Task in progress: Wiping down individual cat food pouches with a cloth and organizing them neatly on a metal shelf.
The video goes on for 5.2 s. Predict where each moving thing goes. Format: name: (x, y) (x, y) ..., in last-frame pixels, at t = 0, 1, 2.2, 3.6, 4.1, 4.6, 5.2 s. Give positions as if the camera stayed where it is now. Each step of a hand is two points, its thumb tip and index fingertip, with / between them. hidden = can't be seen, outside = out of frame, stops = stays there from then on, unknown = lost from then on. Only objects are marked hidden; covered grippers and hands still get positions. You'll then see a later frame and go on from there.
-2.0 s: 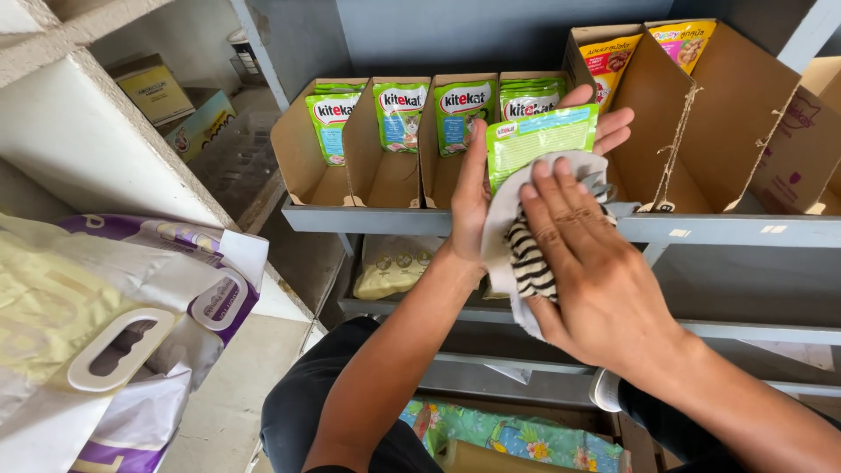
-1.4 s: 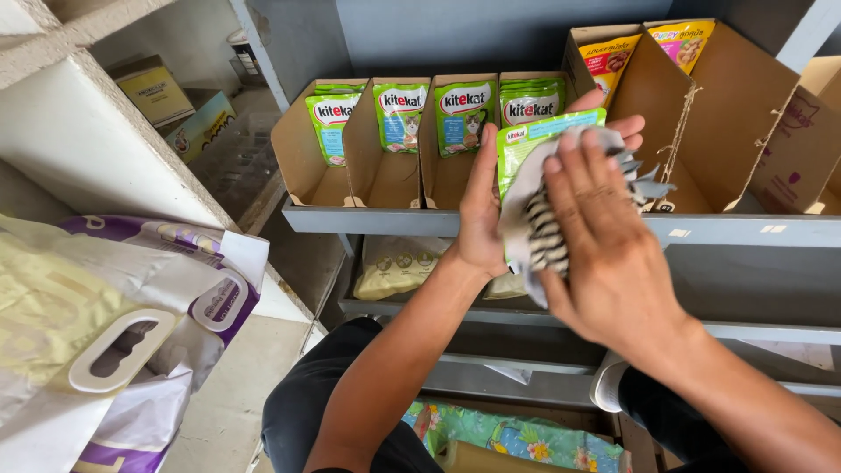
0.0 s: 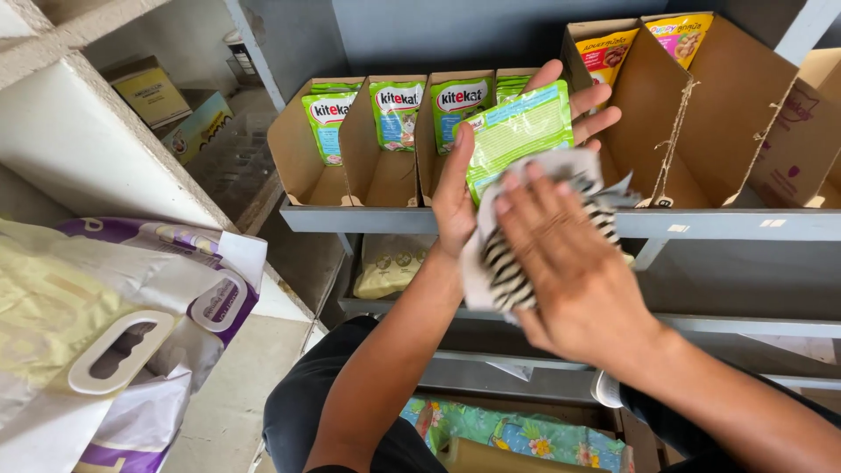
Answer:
green Kitekat cat food pouch: (526, 151) (540, 157) (531, 141) (487, 147) (466, 138) (474, 138) (476, 146)
striped black-and-white cloth: (536, 234) (549, 218) (541, 216) (540, 223) (509, 239) (506, 246) (560, 190)
left hand: (474, 123)/(555, 67) (488, 122)/(578, 79) (496, 166)/(506, 129) (426, 112)/(486, 64) (394, 120)/(448, 58) (399, 118)/(463, 47) (400, 120)/(466, 48)
right hand: (511, 297)/(499, 197) (527, 274)/(515, 174) (518, 257)/(510, 172) (555, 255)/(537, 178) (525, 280)/(500, 201) (528, 294)/(500, 210) (562, 225)/(575, 144)

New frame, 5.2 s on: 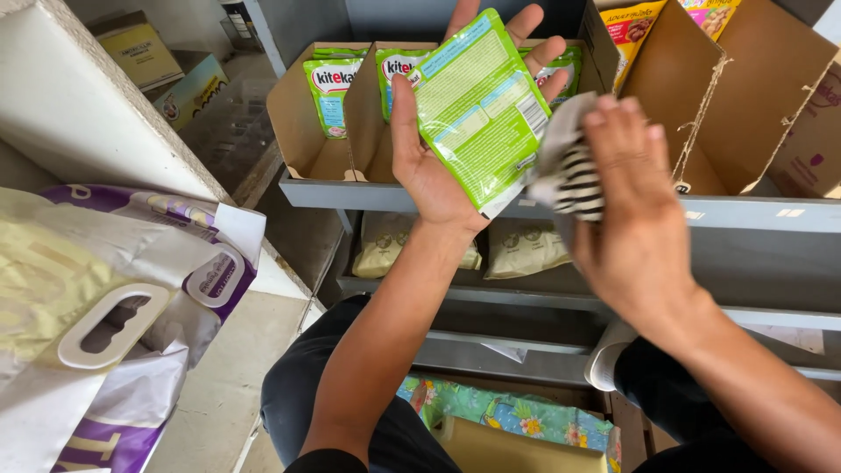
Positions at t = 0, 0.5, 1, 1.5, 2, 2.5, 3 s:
green Kitekat cat food pouch: (486, 112) (527, 115) (570, 133) (558, 128) (568, 77) (581, 102) (558, 88)
striped black-and-white cloth: (576, 164) (563, 178) (555, 203) (572, 174) (610, 198) (694, 152) (719, 111)
left hand: (404, 76)/outside (436, 71)/(557, 2) (530, 96)/(627, 54) (512, 87)/(616, 38) (514, 92)/(494, 7) (487, 76)/(593, 54) (525, 102)/(538, 62)
right hand: (574, 203)/(597, 112) (546, 234)/(550, 124) (529, 259)/(514, 171) (555, 221)/(548, 127) (621, 151)/(622, 117) (726, 85)/(782, 11) (765, 62)/(726, 62)

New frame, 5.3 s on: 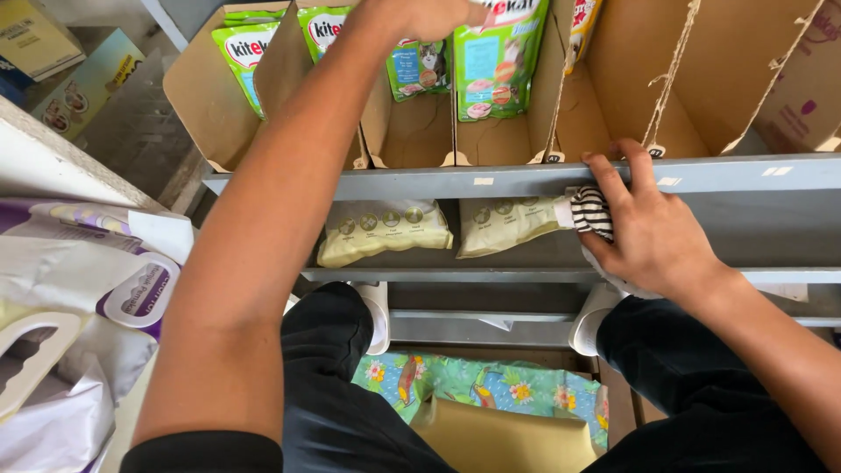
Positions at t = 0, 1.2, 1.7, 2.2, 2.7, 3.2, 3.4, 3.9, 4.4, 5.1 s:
green Kitekat cat food pouch: (497, 53) (500, 63) (497, 48) (492, 26) stops
green Kitekat cat food pouch: hidden hidden hidden hidden hidden outside outside outside (432, 6) (470, 100)
striped black-and-white cloth: (594, 221) (592, 206) (587, 197) (588, 185) (588, 186) (585, 184) (587, 185) (587, 185) (683, 124) (682, 43)
left hand: (478, 26)/(455, 21) (511, 144)/(514, 134) (507, 149)/(511, 130) (533, 51)/(519, 56) outside outside outside outside (368, 39)/outside (403, 70)/(490, 7)
right hand: (591, 237)/(595, 155) (593, 222)/(597, 147) (591, 214)/(595, 146) (595, 203)/(597, 135) (589, 206)/(600, 130) (589, 206)/(597, 130) (588, 208)/(598, 128) (586, 205)/(597, 126) (705, 98)/(711, 42) outside

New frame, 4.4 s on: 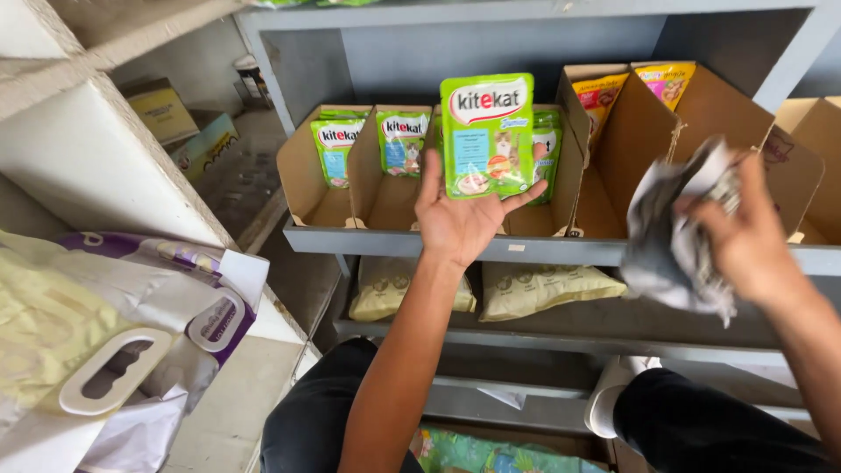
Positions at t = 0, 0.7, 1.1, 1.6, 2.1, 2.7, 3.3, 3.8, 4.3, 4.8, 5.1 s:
green Kitekat cat food pouch: (488, 135) (514, 200) (551, 210) (548, 181) (555, 186) (556, 184) (552, 203) (563, 187) (567, 194) (580, 200) (544, 183)
striped black-and-white cloth: (681, 230) (672, 175) (591, 200) (560, 212) (549, 231) (559, 224) (570, 212) (560, 223) (568, 226) (565, 230) (569, 224)
left hand: (439, 153)/(487, 120) (466, 176)/(530, 139) (503, 174)/(575, 165) (489, 161)/(566, 142) (524, 169)/(580, 146) (517, 173)/(580, 144) (500, 173)/(555, 150) (503, 164)/(565, 153) (502, 162)/(605, 159) (515, 178)/(591, 150) (466, 151)/(574, 123)
right hand: (695, 212)/(695, 172) (706, 147)/(709, 114) (569, 226)/(594, 217) (534, 243)/(535, 185) (530, 274)/(524, 192) (538, 279)/(538, 183) (541, 267)/(558, 169) (543, 268)/(554, 173) (541, 280)/(548, 183) (532, 284)/(543, 189) (534, 283)/(551, 185)

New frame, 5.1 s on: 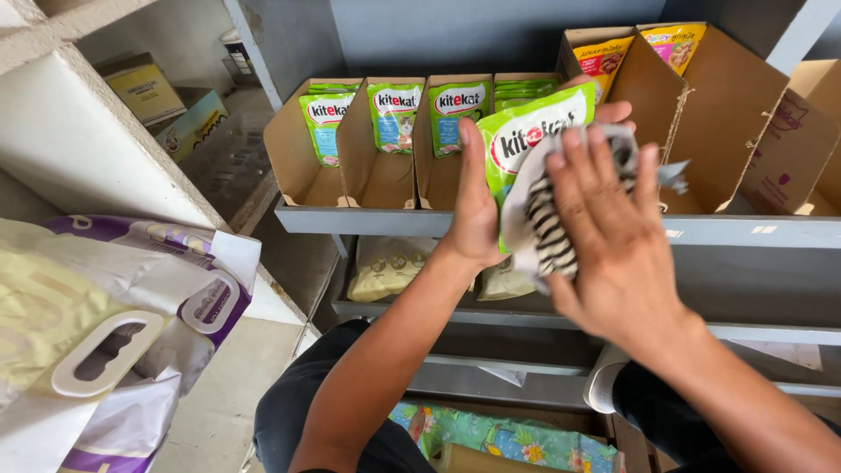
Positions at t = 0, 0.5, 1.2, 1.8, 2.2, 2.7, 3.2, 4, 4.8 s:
green Kitekat cat food pouch: (541, 160) (555, 168) (577, 184) (536, 156) (531, 161) (539, 156) (559, 164) (521, 162) (542, 161)
striped black-and-white cloth: (568, 204) (554, 223) (565, 216) (549, 220) (568, 215) (535, 244) (557, 218) (552, 221) (548, 213)
left hand: (457, 127)/(574, 93) (483, 128)/(577, 108) (537, 203)/(561, 140) (481, 120)/(569, 88) (480, 118)/(566, 74) (477, 111)/(579, 82) (513, 137)/(583, 107) (462, 118)/(553, 69) (497, 123)/(576, 83)
right hand: (530, 267)/(548, 162) (532, 273)/(540, 170) (542, 268)/(540, 165) (526, 269)/(528, 169) (536, 267)/(544, 163) (523, 295)/(509, 196) (545, 271)/(529, 172) (534, 272)/(531, 171) (539, 268)/(515, 177)

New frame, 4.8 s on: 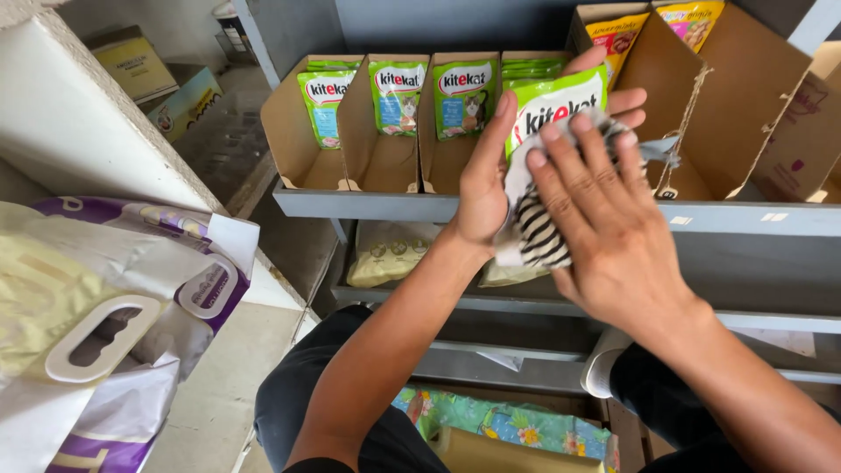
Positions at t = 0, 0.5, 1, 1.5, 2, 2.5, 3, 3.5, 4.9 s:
green Kitekat cat food pouch: (557, 138) (534, 125) (528, 132) (555, 130) (549, 129) (509, 118) (532, 122) (512, 119) (482, 113)
striped black-and-white cloth: (562, 194) (546, 214) (559, 200) (553, 214) (546, 213) (556, 206) (538, 234) (568, 184) (533, 214)
left hand: (511, 96)/(597, 54) (487, 86)/(570, 32) (470, 80)/(558, 26) (496, 89)/(575, 35) (510, 95)/(582, 45) (436, 75)/(522, 1) (473, 86)/(553, 18) (444, 68)/(536, 4) (395, 75)/(469, 4)
right hand: (550, 252)/(528, 155) (548, 256)/(520, 172) (550, 252)/(540, 155) (555, 256)/(527, 169) (544, 260)/(514, 177) (557, 255)/(537, 158) (538, 272)/(513, 193) (567, 237)/(553, 142) (543, 260)/(523, 169)

